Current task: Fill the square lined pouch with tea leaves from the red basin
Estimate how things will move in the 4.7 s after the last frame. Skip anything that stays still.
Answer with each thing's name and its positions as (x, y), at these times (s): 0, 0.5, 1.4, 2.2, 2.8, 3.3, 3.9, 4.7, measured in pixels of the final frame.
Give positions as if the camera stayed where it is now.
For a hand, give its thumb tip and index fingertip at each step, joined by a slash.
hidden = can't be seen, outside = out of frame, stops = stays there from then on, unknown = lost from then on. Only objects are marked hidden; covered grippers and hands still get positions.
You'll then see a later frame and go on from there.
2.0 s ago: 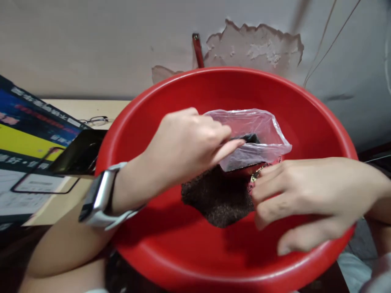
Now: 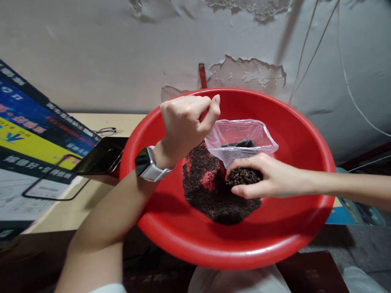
clear plastic liner bag: (241, 141) (241, 141) (241, 141) (237, 145) (228, 148) (237, 154) (248, 154) (247, 156)
handful of dark tea leaves: (244, 177) (240, 109) hidden hidden hidden hidden hidden hidden
black rectangular tin lid: hidden hidden hidden hidden hidden hidden (340, 196) (317, 181)
left hand: (218, 98)/(202, 126) (212, 93)/(203, 119) (214, 95)/(209, 115) (227, 170)/(237, 151) (247, 160)/(246, 151) (248, 148)/(245, 145) (255, 168)/(255, 150) (264, 138)/(257, 153)
right hand: (235, 191)/(227, 181) (228, 119)/(225, 113) (238, 117)/(231, 117) unknown

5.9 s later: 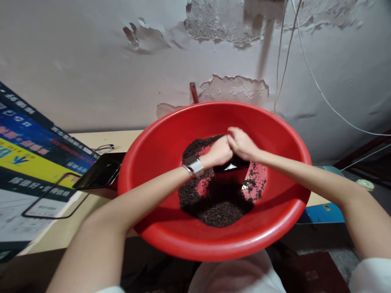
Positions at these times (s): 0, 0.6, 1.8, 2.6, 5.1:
red and black rectangular tin: (231, 173) (231, 173) outside (326, 201) hidden
black rectangular tin lid: (232, 163) (228, 164) outside (328, 194) hidden
left hand: (234, 146)/(235, 145) (228, 149)/(231, 150) (236, 144)/(233, 142) (257, 186)/(255, 183) (130, 112)/(123, 113)
right hand: (230, 137)/(228, 134) (226, 148)/(225, 143) outside (320, 198)/(337, 199) (231, 252)/(214, 254)

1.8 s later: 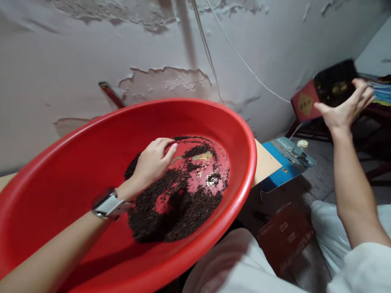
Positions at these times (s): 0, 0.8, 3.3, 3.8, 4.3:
red and black rectangular tin: (324, 91) (282, 166) hidden hidden hidden
black rectangular tin lid: (337, 83) (283, 160) hidden hidden hidden
left hand: (175, 146)/(175, 144) (212, 181)/(212, 178) outside outside outside
right hand: (313, 107)/(350, 85) (277, 165)/(288, 161) (183, 267)/(167, 278) (183, 193)/(177, 197) (186, 210)/(183, 213)

